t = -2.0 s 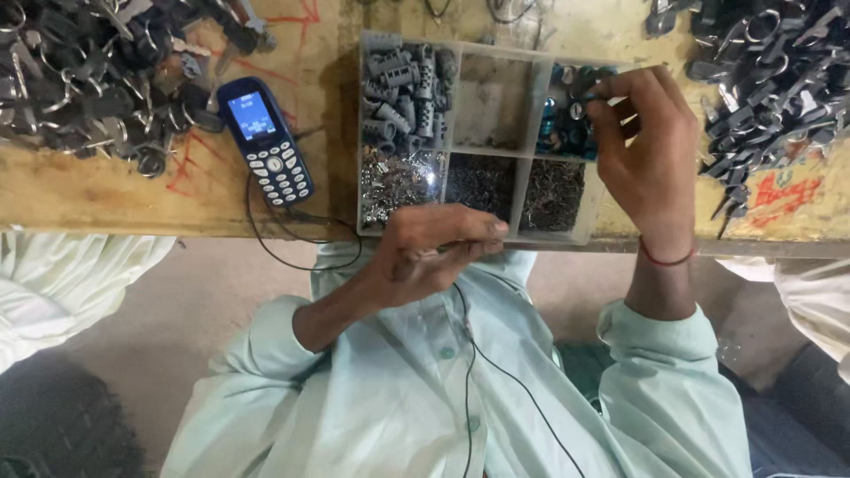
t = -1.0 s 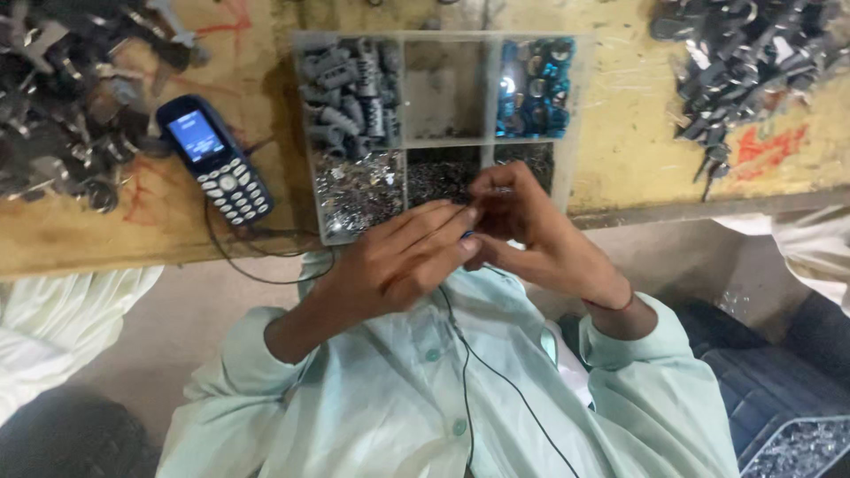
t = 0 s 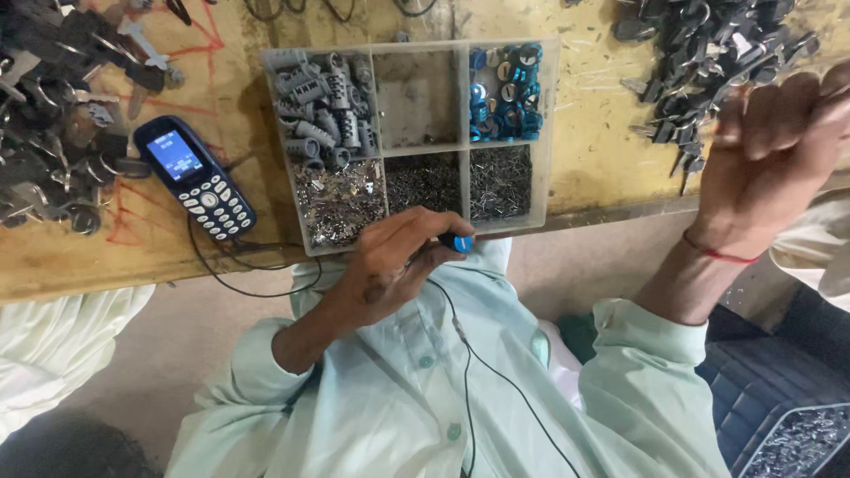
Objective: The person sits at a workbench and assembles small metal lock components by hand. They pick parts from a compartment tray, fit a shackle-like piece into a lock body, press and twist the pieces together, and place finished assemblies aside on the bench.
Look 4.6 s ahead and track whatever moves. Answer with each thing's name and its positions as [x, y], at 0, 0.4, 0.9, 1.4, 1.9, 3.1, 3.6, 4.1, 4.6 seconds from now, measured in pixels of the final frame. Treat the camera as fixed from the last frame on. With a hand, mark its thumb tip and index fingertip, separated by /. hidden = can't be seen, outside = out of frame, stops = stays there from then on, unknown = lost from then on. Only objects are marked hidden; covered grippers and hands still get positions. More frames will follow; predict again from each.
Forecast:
grey lock cylinder: [445, 240] [456, 244] [468, 248] [593, 101] stops
blue lock cap: [461, 243] [469, 240] [527, 183] [596, 115] stops
pair of black keys on a ring: hidden hidden [502, 236] [595, 140] stops
tiny metal lock shutter: hidden hidden hidden hidden hidden hidden [344, 242] [448, 240] [446, 244]
left hand: [456, 253]/[464, 227] [454, 251]/[459, 219] [470, 268]/[470, 212] [338, 234]/[345, 211] [358, 228]/[345, 212] [363, 223]/[360, 197] [354, 232]/[345, 224] [432, 249]/[438, 233] [433, 255]/[435, 233]
right hand: [830, 92]/[798, 84] [513, 223]/[494, 185] [532, 242]/[499, 175] [429, 203]/[428, 186] [436, 206]/[435, 194] [449, 221]/[450, 208] [447, 223]/[446, 209] [464, 249]/[459, 234] [468, 251]/[465, 235]

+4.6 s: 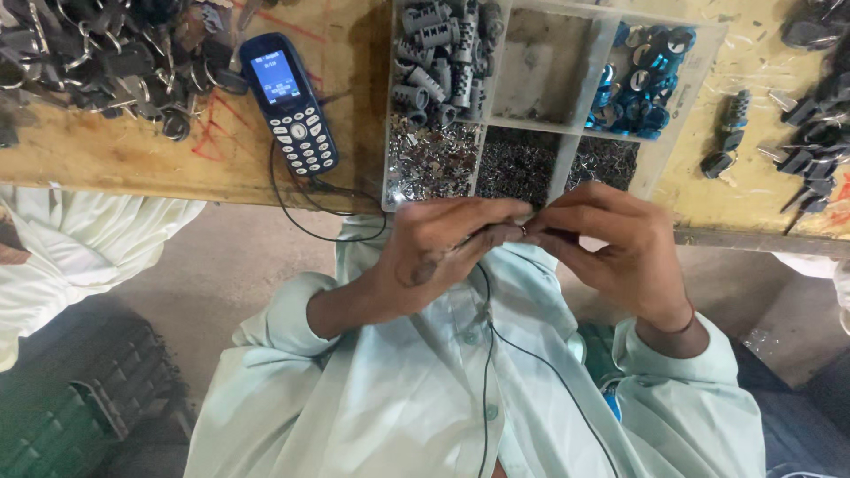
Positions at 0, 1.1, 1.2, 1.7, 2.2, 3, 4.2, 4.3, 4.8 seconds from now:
grey lock cylinder: hidden hidden hidden hidden hidden [519, 213] [518, 228] [518, 216] [480, 201]
tiny metal lock shutter: [525, 228] [524, 236] [527, 234] [537, 253] [520, 261] [510, 226] hidden hidden hidden
left hand: [511, 237]/[520, 214] [516, 239]/[519, 228] [521, 238]/[523, 227] [528, 258]/[533, 239] [506, 262]/[517, 252] [501, 234]/[495, 224] [510, 239]/[499, 231] [514, 238]/[508, 217] [518, 244]/[529, 230]
right hand: [541, 240]/[544, 224] [612, 184]/[614, 170] [592, 204]/[600, 191] [548, 268]/[554, 255] [535, 260]/[542, 234] [534, 218]/[522, 200] [556, 226]/[537, 219] [548, 230]/[532, 214] [649, 80]/[658, 80]

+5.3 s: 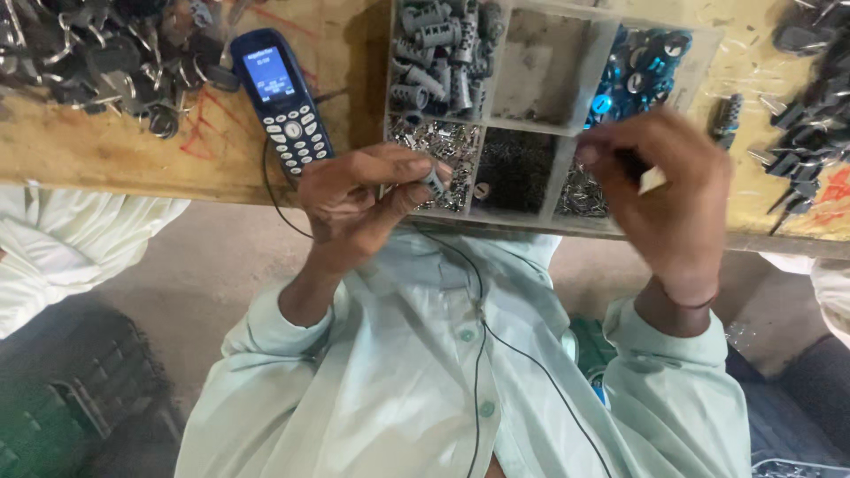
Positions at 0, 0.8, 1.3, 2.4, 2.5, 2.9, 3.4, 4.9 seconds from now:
grey lock cylinder: [729, 112] [729, 112] [729, 112] [602, 150] [619, 157] hidden hidden hidden
blue lock cap: [726, 129] [726, 129] [726, 129] [594, 164] [601, 169] hidden hidden hidden
pair of black keys on a ring: [724, 142] [724, 142] [724, 142] [566, 197] [560, 194] outside hidden hidden
grey lock cylinder: [434, 183] [514, 224] [514, 254] hidden hidden hidden hidden hidden
blue lock cap: [594, 140] [529, 223] [530, 258] hidden hidden hidden hidden hidden
left hand: [430, 188]/[422, 173] [502, 241]/[505, 233] [519, 265]/[542, 240] [514, 221]/[524, 195] [520, 224]/[524, 194] [491, 240]/[494, 235] [420, 187]/[420, 173] [514, 206]/[525, 189]
right hand: [582, 147]/[582, 133] [542, 228]/[530, 210] [543, 267]/[542, 211] [540, 230]/[585, 219] [525, 247]/[570, 213] [655, 139]/[677, 111] [507, 201]/[518, 183] [542, 204]/[540, 200]

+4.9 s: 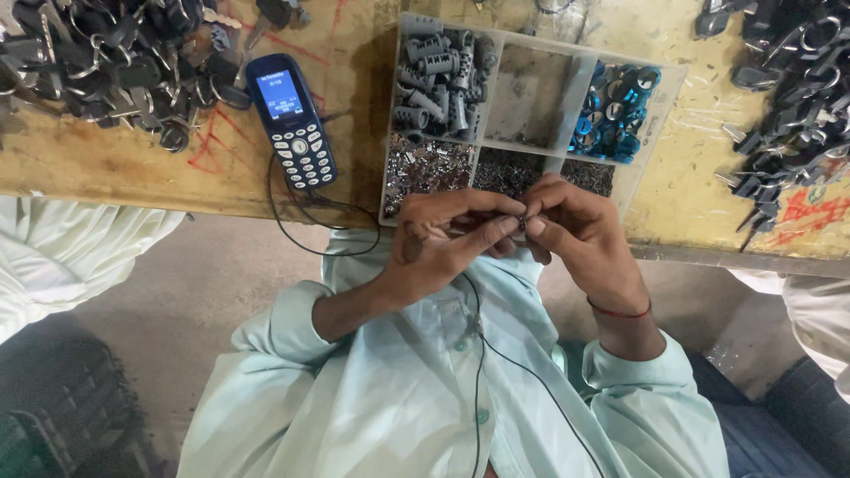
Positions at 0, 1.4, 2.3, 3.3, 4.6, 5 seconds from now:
tiny metal lock shutter: [522, 223] [517, 230] [512, 238] [514, 246] [503, 248] [499, 243]
left hand: [506, 224]/[516, 209] [507, 237]/[515, 215] [506, 242]/[508, 229] [505, 252]/[512, 241] [493, 250]/[495, 241] [488, 241]/[492, 241]
right hand: [532, 224]/[529, 219] [527, 238]/[527, 223] [585, 206]/[589, 197] [531, 243]/[534, 244] [496, 140]/[507, 122] [522, 222]/[514, 187]

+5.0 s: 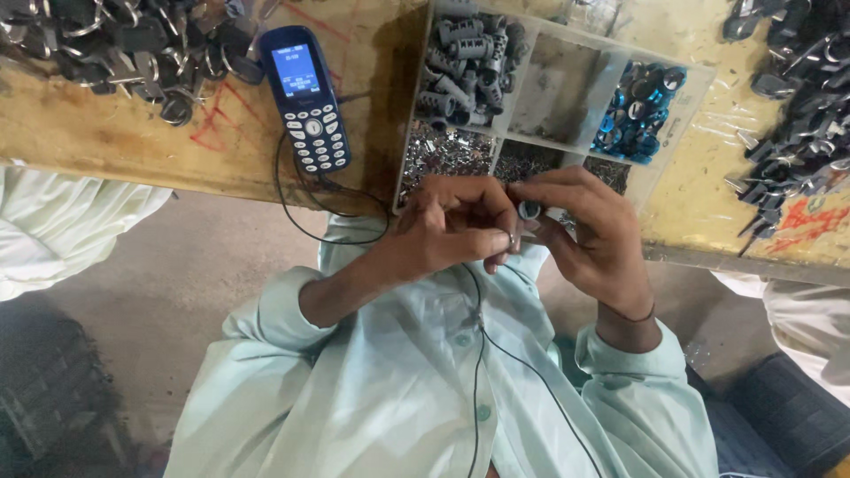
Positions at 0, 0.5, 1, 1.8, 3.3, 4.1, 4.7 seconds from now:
grey lock cylinder: [529, 210] [518, 228] [532, 229] [537, 228] hidden [548, 239] [705, 134]
blue lock cap: hidden hidden hidden [547, 228] [549, 244] [568, 243] [703, 149]
pair of black keys on a ring: hidden hidden hidden hidden [609, 248] [583, 254] [701, 175]
left hand: [503, 236]/[506, 236] [506, 245]/[494, 238] [529, 247]/[531, 216] [522, 245]/[522, 238] [523, 251]/[553, 225] [541, 256]/[557, 207] [434, 202]/[441, 186]
right hand: [532, 218]/[529, 182] [553, 238]/[522, 222] [523, 231]/[540, 192] [553, 246]/[551, 222] [582, 245]/[599, 201] [578, 244]/[617, 175] [511, 185]/[518, 171]

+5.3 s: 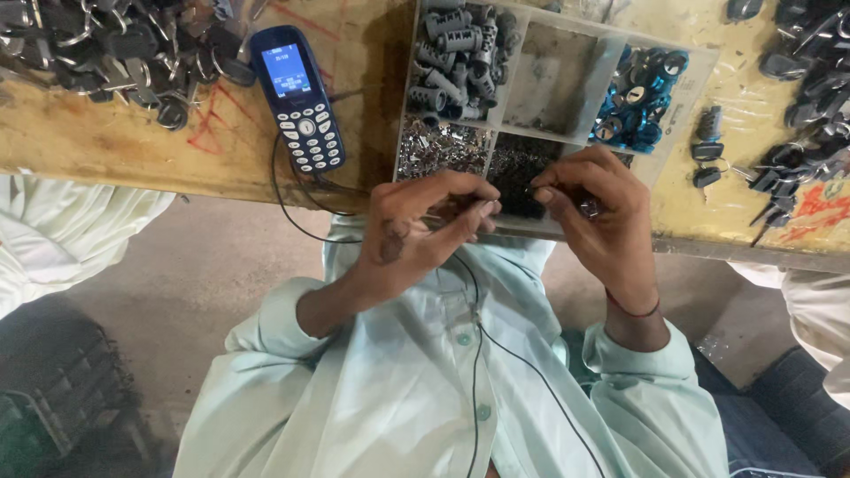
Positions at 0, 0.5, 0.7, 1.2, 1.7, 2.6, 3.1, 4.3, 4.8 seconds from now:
tiny metal lock shutter: [495, 202] [530, 200] [529, 200] [529, 199] [524, 200] [525, 193] [522, 199] [524, 190] [533, 201]
left hand: [483, 210]/[492, 191] [514, 204]/[523, 187] [513, 204]/[522, 183] [518, 203]/[526, 183] [514, 205]/[519, 188] [516, 202]/[512, 189] [519, 207]/[512, 193] [517, 195]/[515, 183] [520, 206]/[531, 189]
right hand: [542, 193]/[545, 182] [543, 204]/[541, 201] [543, 204]/[539, 201] [542, 199]/[538, 199] [541, 200]/[537, 199] [545, 192]/[547, 187] [546, 192]/[546, 190] [558, 188]/[551, 183] [545, 203]/[542, 201]

